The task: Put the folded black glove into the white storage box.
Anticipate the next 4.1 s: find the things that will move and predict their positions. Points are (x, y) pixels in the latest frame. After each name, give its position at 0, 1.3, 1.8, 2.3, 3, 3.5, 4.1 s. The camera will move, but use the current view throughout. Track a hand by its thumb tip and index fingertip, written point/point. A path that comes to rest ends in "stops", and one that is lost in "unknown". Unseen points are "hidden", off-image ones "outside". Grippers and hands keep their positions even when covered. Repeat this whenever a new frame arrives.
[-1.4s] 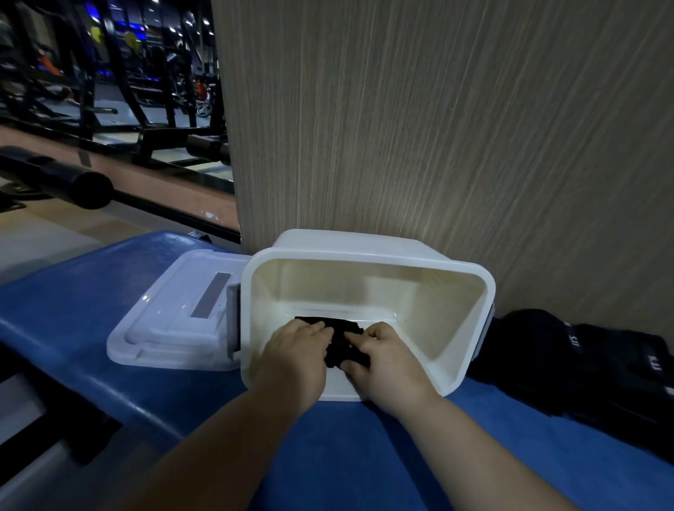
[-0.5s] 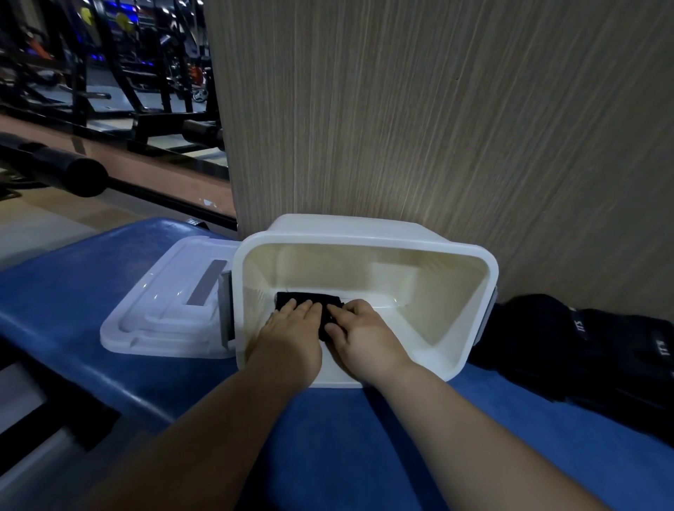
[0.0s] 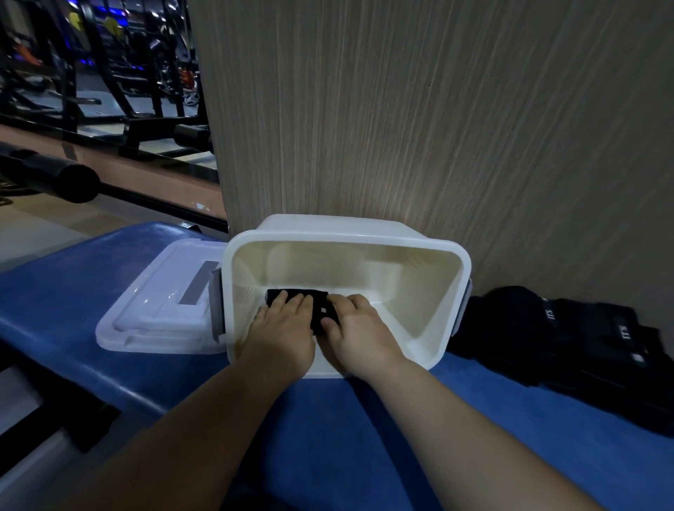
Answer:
folded black glove: (303, 308) (289, 308) stops
folded black glove: (520, 314) (520, 314) (521, 312) (523, 312) (529, 337) (514, 365) (419, 366)
left hand: (310, 321)/(308, 285) (517, 365)/(508, 350) (534, 318)/(491, 309) (537, 319)/(531, 321) (533, 351)/(540, 338) (493, 374)/(518, 358) (411, 336)/(405, 342)
right hand: (326, 313)/(327, 290) (567, 365)/(561, 349) (573, 344)/(570, 335) (576, 342)/(569, 345) (587, 319)/(579, 330) (579, 360)/(535, 327) (445, 368)/(438, 370)

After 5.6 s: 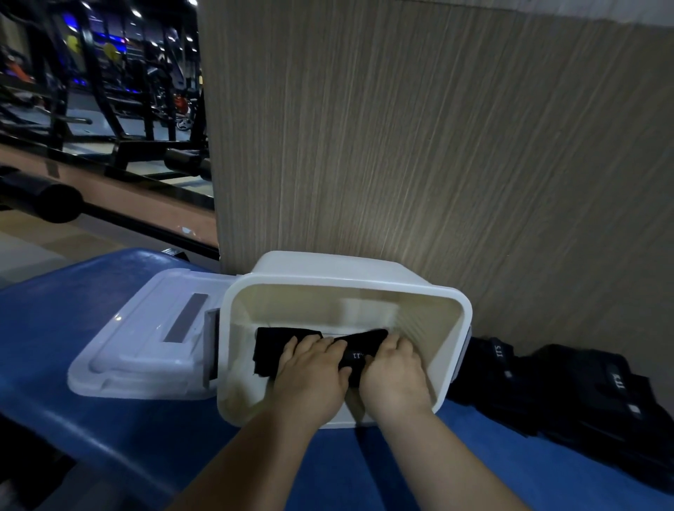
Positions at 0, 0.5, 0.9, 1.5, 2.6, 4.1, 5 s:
folded black glove: (360, 353) (359, 354) (361, 353) (382, 358) stops
folded black glove: (595, 381) (595, 381) (595, 381) (595, 381) (595, 385) (520, 421) (350, 355)
left hand: (349, 356)/(345, 327) (349, 353)/(352, 326) (349, 351)/(351, 322) (371, 382)/(372, 366) (603, 397)/(563, 371) (497, 407)/(512, 402) (335, 344)/(318, 312)
right hand: (375, 356)/(395, 329) (371, 377)/(371, 330) (369, 374)/(371, 327) (431, 415)/(407, 370) (651, 418)/(642, 395) (563, 408)/(545, 373) (365, 354)/(385, 325)

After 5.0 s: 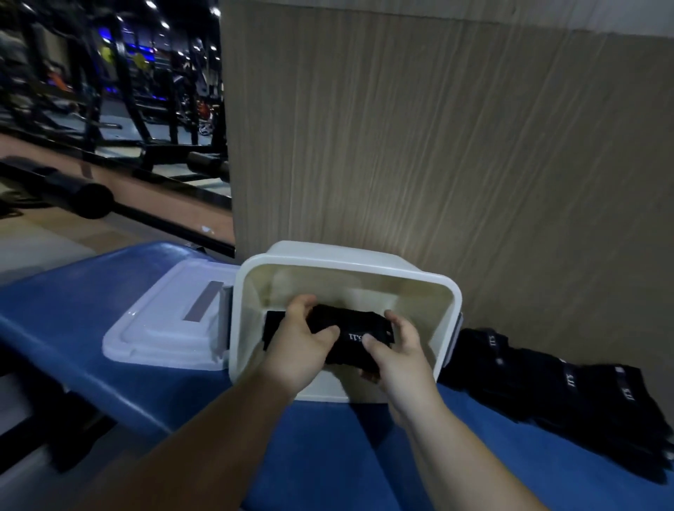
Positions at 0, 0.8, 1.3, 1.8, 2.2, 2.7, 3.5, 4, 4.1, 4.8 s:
folded black glove: (349, 336) (311, 317) (314, 317) (311, 316) (310, 319) (288, 313) stops
folded black glove: (481, 355) (481, 355) (481, 355) (481, 355) (481, 355) (481, 355) (481, 355) (481, 355) (484, 360) (509, 367)
left hand: (334, 324)/(320, 296) (294, 319)/(291, 282) (294, 318)/(300, 287) (298, 318)/(302, 288) (293, 323)/(301, 290) (316, 330)/(327, 304) (462, 404)/(470, 392) (482, 369)/(459, 351) (482, 360)/(460, 355) (513, 372)/(510, 373)
right hand: (362, 334)/(381, 308) (321, 306)/(333, 293) (312, 312)/(327, 300) (315, 322)/(321, 298) (316, 328)/(322, 303) (346, 346)/(349, 319) (525, 408)/(522, 379) (519, 390)/(522, 352) (519, 387)/(520, 352) (556, 358)/(554, 351)

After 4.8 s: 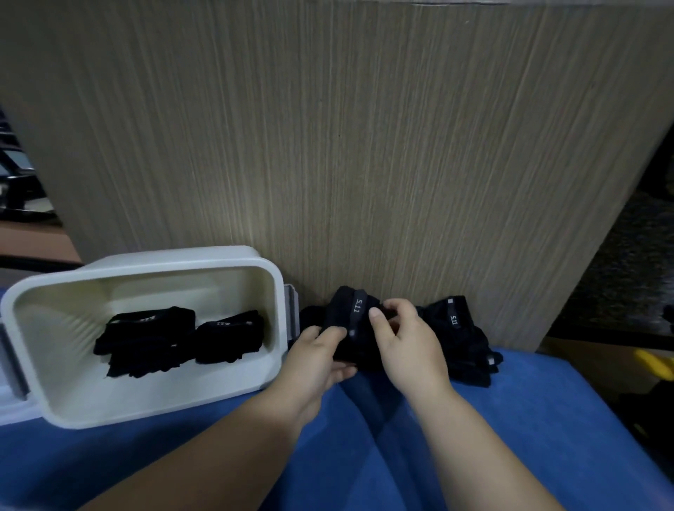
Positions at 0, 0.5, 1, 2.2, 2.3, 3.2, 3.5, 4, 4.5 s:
folded black glove: (355, 325) (318, 355) (251, 359) (226, 325) (225, 328) (223, 329) (223, 331) (226, 325) (226, 325)
left hand: (345, 329)/(348, 331) (293, 353)/(298, 350) (221, 342)/(222, 339) (193, 320)/(189, 293) (194, 322)/(190, 295) (203, 328)/(202, 309) (200, 324)/(201, 299) (207, 323)/(194, 289) (259, 362)/(256, 343)
right hand: (372, 306)/(381, 301) (320, 331)/(319, 332) (242, 347)/(247, 351) (224, 306)/(246, 301) (219, 309)/(243, 304) (220, 326)/(222, 299) (220, 331)/(226, 304) (223, 325)/(224, 290) (328, 365)/(315, 354)

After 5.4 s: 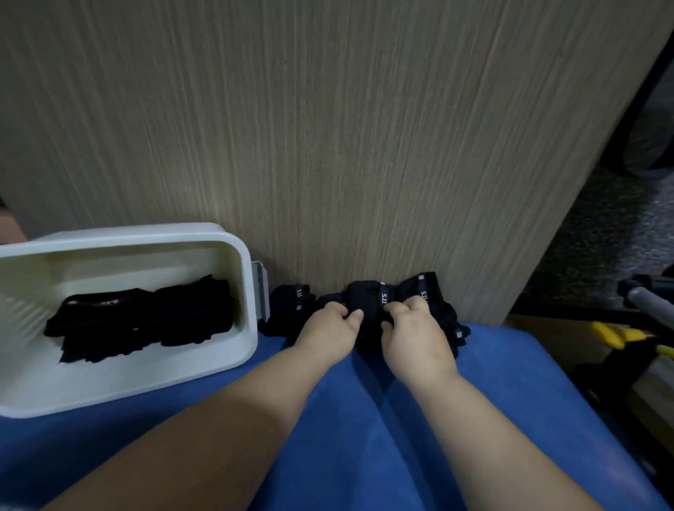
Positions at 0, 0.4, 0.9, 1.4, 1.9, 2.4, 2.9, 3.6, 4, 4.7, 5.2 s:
folded black glove: (369, 303) (367, 304) (355, 306) (308, 329) (227, 348) (145, 301) (107, 290) (109, 291) (113, 292) (104, 297) (104, 294)
left hand: (358, 308)/(344, 310) (375, 314)/(352, 314) (346, 319)/(349, 311) (279, 339)/(292, 321) (202, 342)/(219, 338) (119, 296)/(121, 279) (87, 293)/(64, 256) (79, 296)/(90, 271) (89, 294)/(94, 270) (93, 299)/(103, 279) (99, 301)/(104, 267)
right hand: (388, 316)/(388, 307) (390, 312)/(385, 309) (372, 295)/(380, 293) (320, 313)/(312, 306) (239, 348)/(232, 340) (161, 296)/(184, 278) (117, 271)/(148, 263) (111, 280)/(139, 266) (106, 290)/(129, 271) (93, 302)/(124, 276) (128, 296)/(139, 270)

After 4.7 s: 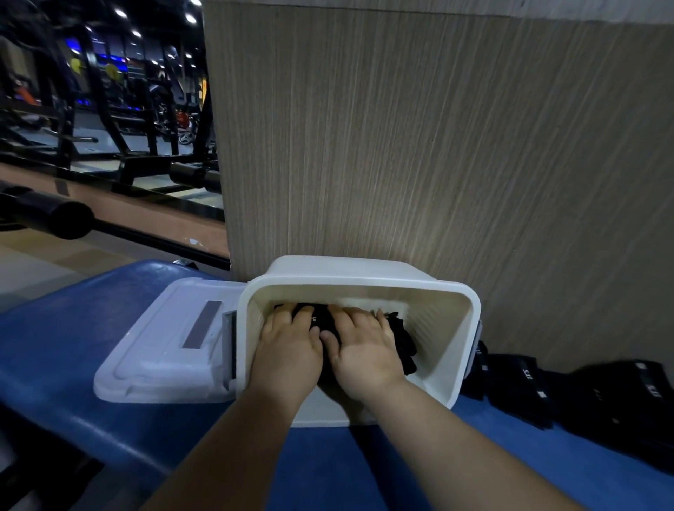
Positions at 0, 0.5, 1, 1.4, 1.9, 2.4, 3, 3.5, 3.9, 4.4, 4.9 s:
folded black glove: (628, 393) (628, 393) (628, 393) (628, 393) (628, 393) (625, 390) (629, 385) (629, 374) (588, 375) (486, 402) (402, 360)
left hand: (311, 321)/(311, 302) (326, 327)/(327, 294) (411, 374)/(416, 371) (489, 416)/(493, 410) (581, 425)/(579, 421) (637, 402)/(614, 399) (670, 419)/(662, 422) (668, 377)/(646, 378) (611, 375)/(601, 369) (505, 390)/(507, 380) (401, 327)/(389, 321)
right hand: (328, 328)/(329, 302) (350, 328)/(351, 301) (459, 413)/(438, 396) (559, 436)/(545, 419) (629, 430)/(617, 414) outside outside outside (649, 375)/(651, 362) (536, 403)/(527, 403) (422, 368)/(416, 359)

